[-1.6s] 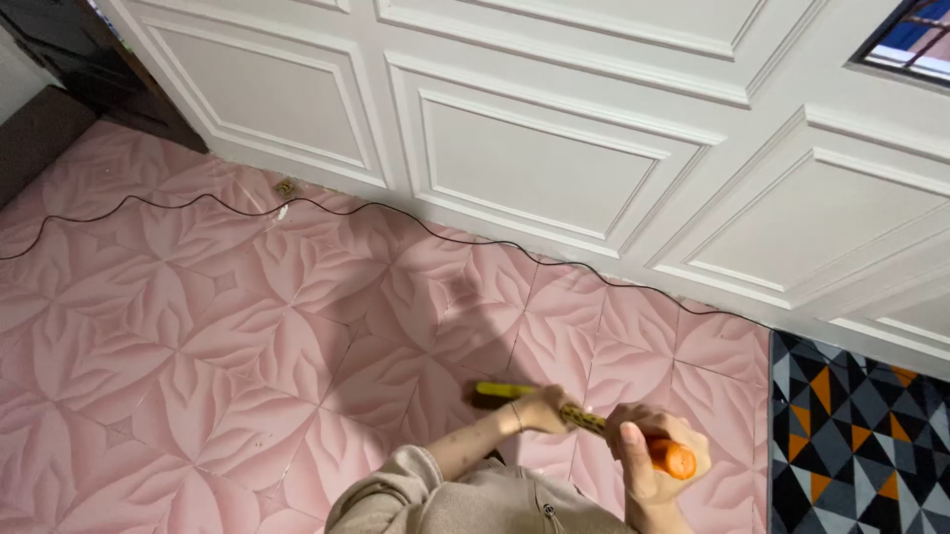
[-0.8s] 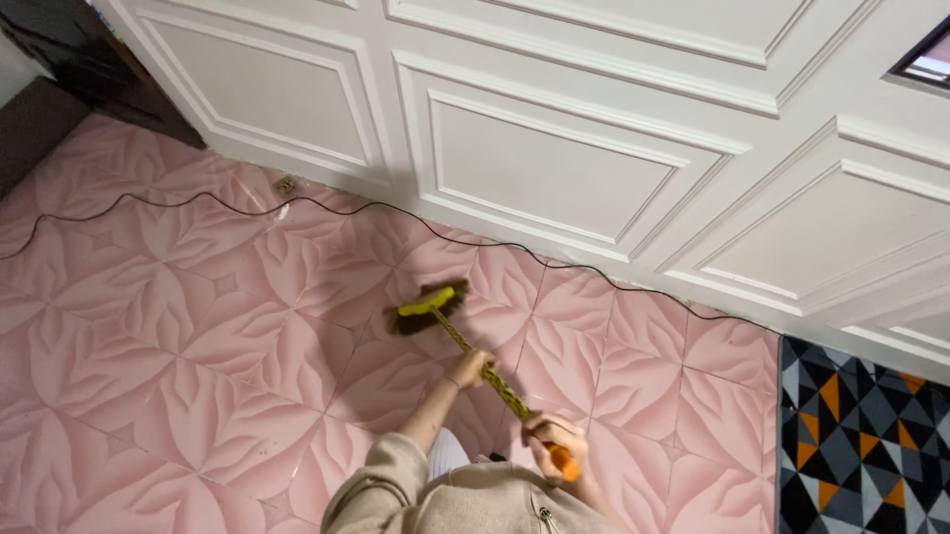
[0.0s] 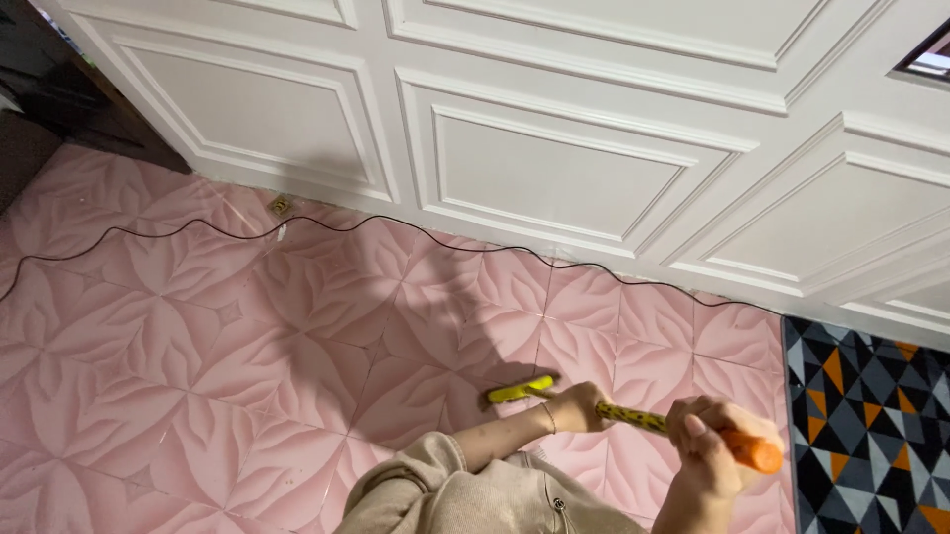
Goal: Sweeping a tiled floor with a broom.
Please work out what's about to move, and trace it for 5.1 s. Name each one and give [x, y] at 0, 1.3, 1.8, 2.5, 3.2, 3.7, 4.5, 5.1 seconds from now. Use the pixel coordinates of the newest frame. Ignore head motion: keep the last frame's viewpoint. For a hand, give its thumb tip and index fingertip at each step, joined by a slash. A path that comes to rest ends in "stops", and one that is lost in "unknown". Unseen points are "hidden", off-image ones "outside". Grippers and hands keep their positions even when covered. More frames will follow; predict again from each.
yellow broom with orange grip: [601, 411] [548, 403] [464, 362] [526, 391] [458, 356] [425, 338] [374, 343] [540, 353]
left hand: [616, 421]/[600, 424] [572, 418]/[579, 412] [479, 363]/[481, 362] [545, 401]/[532, 403] [478, 365]/[474, 364] [455, 340]/[443, 354] [397, 330]/[392, 335] [572, 371]/[543, 372]
right hand: [695, 422]/[699, 443] [602, 410]/[606, 434] [525, 404]/[526, 411] [663, 464]/[650, 481] [507, 403]/[515, 407] [486, 377]/[494, 391] [379, 402]/[395, 407] [622, 319]/[620, 353]

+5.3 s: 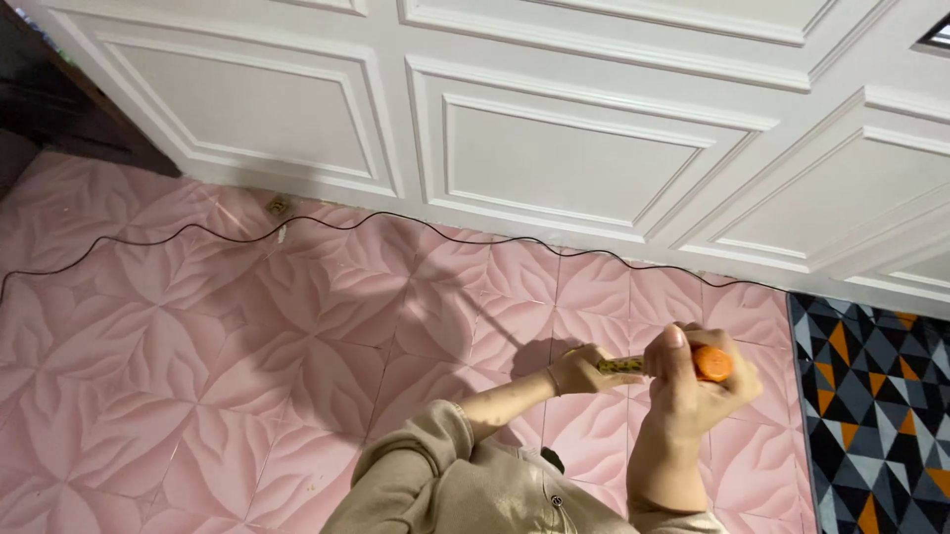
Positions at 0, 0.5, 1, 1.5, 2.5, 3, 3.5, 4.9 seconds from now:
yellow broom with orange grip: [606, 366] [507, 323] [506, 299] [752, 319] [614, 304] [801, 325] [673, 312] [708, 310]
left hand: [634, 387]/[633, 373] [516, 316]/[507, 326] [506, 300]/[505, 294] [734, 336]/[729, 333] [593, 298]/[586, 306] [770, 336]/[761, 337] [651, 316]/[642, 317] [680, 322]/[672, 326]
right hand: [680, 326]/[677, 348] [610, 299]/[606, 325] [625, 298]/[614, 315] outside/[930, 323] [758, 295]/[751, 317] outside [854, 288]/[850, 308] [888, 277]/[885, 309]

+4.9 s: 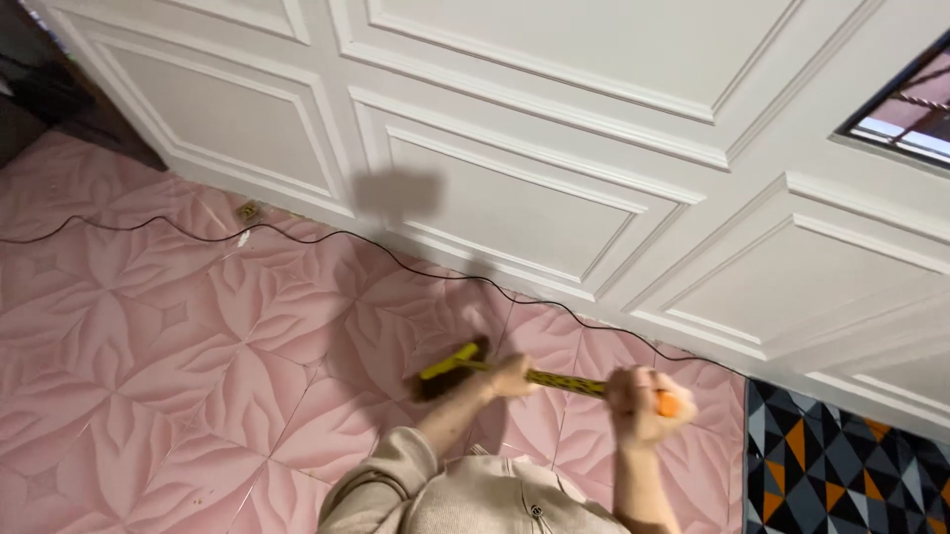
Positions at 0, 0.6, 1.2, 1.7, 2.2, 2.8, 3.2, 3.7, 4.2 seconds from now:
yellow broom with orange grip: [531, 377] [480, 350] [586, 412] [463, 360] [518, 371] [546, 386] [456, 355] [562, 390] [529, 371]
left hand: [538, 385]/[529, 388] [490, 352]/[474, 358] [600, 429]/[576, 422] [475, 358]/[459, 367] [522, 383]/[514, 380] [557, 398]/[554, 397] [470, 349]/[458, 359] [568, 399]/[561, 406] [536, 380]/[527, 374]
right hand: [643, 372]/[642, 406] [592, 369]/[582, 398] [684, 407]/[669, 439] [557, 383]/[547, 407] [673, 390]/[661, 421] [696, 389]/[677, 424] [556, 377]/[547, 404] [753, 411]/[730, 451] [653, 368]/[636, 403]

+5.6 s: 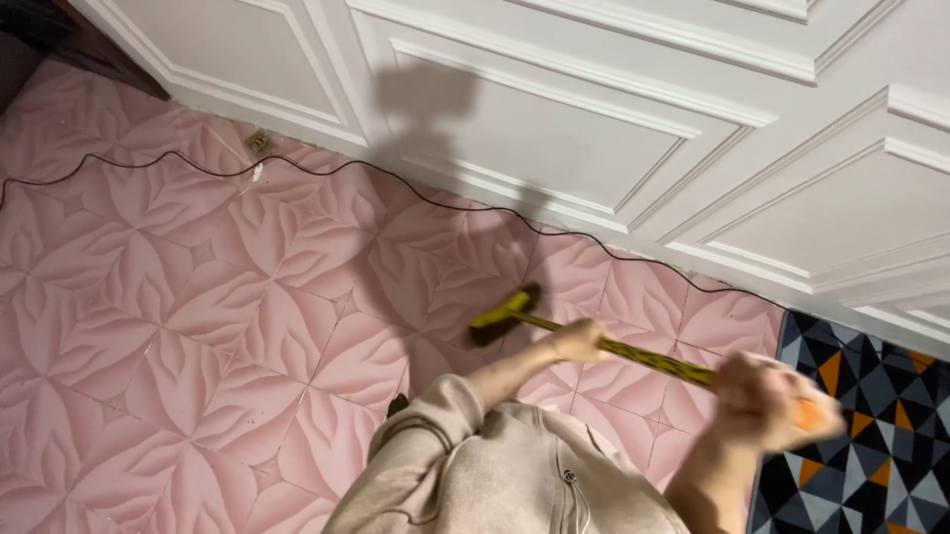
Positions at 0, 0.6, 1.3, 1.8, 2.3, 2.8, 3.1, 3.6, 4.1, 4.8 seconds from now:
yellow broom with orange grip: [603, 344] [463, 306] [674, 395] [581, 301] [554, 279] [479, 267] [431, 272] [532, 331] [556, 339] [445, 313]
left hand: [613, 354]/[600, 357] [474, 298]/[465, 309] [681, 410]/[665, 402] [591, 300]/[577, 302] [569, 277]/[566, 277] [490, 266]/[491, 264] [438, 262]/[442, 259] [550, 335]/[552, 334] [566, 346]/[556, 351] [454, 294]/[447, 301]
right hand: [782, 378]/[784, 405] [546, 354]/[546, 377] [937, 526]/[868, 526] [700, 350]/[668, 375] [681, 308]/[660, 340] [569, 296]/[553, 317] [499, 305]/[491, 327] [750, 393]/[717, 433] [704, 347]/[701, 381] [525, 380]/[526, 390]

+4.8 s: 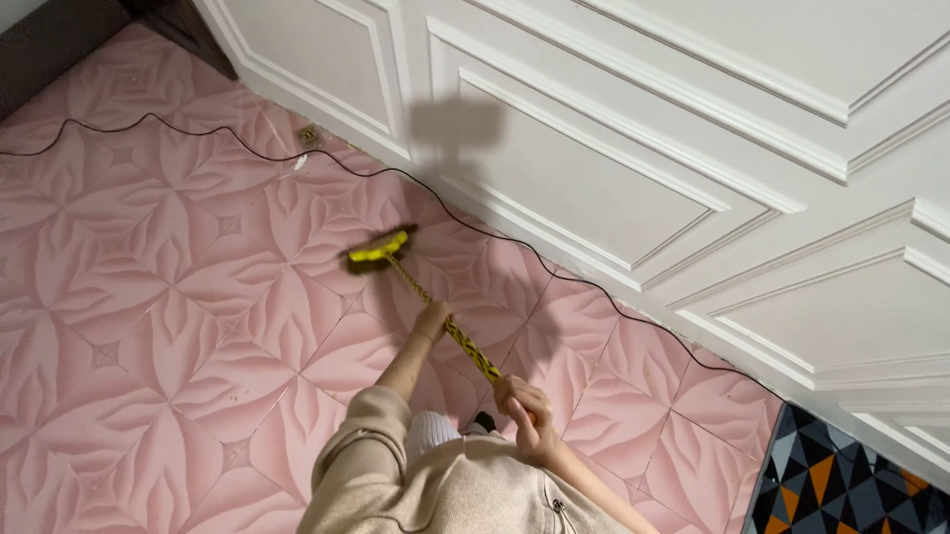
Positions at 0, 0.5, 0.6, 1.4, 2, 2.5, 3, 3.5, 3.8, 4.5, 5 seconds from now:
yellow broom with orange grip: [448, 326] [464, 354] [456, 357] [309, 279] [289, 292] [336, 266] [426, 328] [424, 337] [387, 317] [493, 386] [521, 360]
left hand: [460, 314]/[452, 319] [488, 349]/[492, 344] [478, 352]/[480, 347] [360, 282]/[354, 285] [358, 302]/[344, 308] [372, 274]/[369, 270] [478, 354]/[494, 352] [459, 359]/[453, 357] [416, 327]/[418, 326] [524, 405]/[526, 403] [541, 383]/[552, 382]
right hand: [510, 402]/[509, 413] [566, 379]/[563, 383] [543, 366]/[543, 375] [302, 352]/[314, 355] [217, 281]/[241, 308] [331, 289]/[328, 308] [487, 333]/[442, 372] [502, 364]/[500, 366] [472, 363]/[491, 371] outside [672, 415]/[688, 432]

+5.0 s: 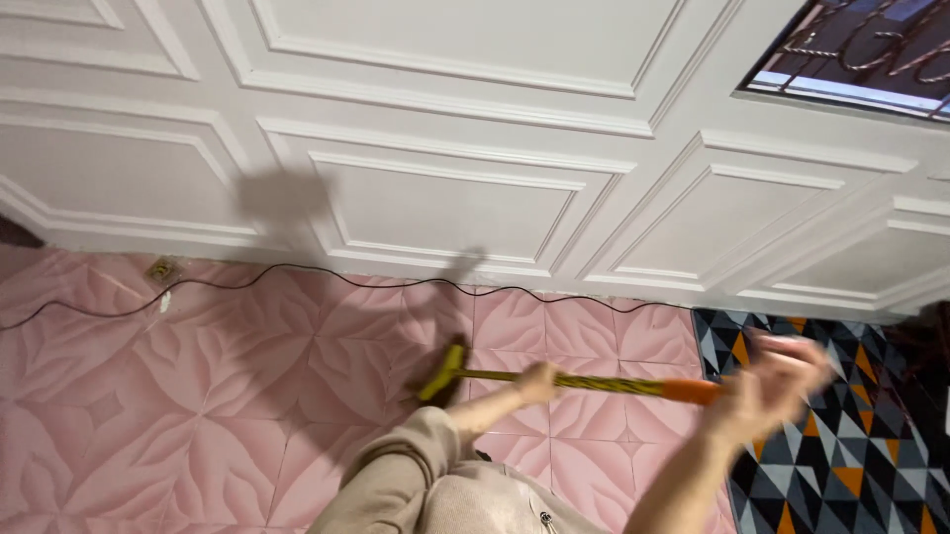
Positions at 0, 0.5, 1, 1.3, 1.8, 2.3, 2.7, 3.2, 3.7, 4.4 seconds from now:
yellow broom with orange grip: [558, 380] [507, 367] [551, 353] [653, 369] [596, 365] [523, 376] [488, 372] [631, 378] [701, 388] [579, 379]
left hand: [568, 387]/[576, 380] [508, 362]/[496, 367] [544, 351]/[535, 353] [644, 371]/[636, 382] [587, 365]/[581, 369] [523, 370]/[515, 379] [488, 362]/[477, 370] [624, 381]/[622, 380] [707, 393]/[690, 397] [577, 377]/[573, 378]
right hand: [738, 369]/[758, 376] [651, 352]/[650, 349] [729, 351]/[727, 353] [868, 354]/[854, 381] [763, 319]/[745, 340] [670, 355]/[660, 374] [620, 373]/[610, 377] [871, 370]/[837, 394] [884, 380]/[863, 414] [699, 390]/[675, 403]

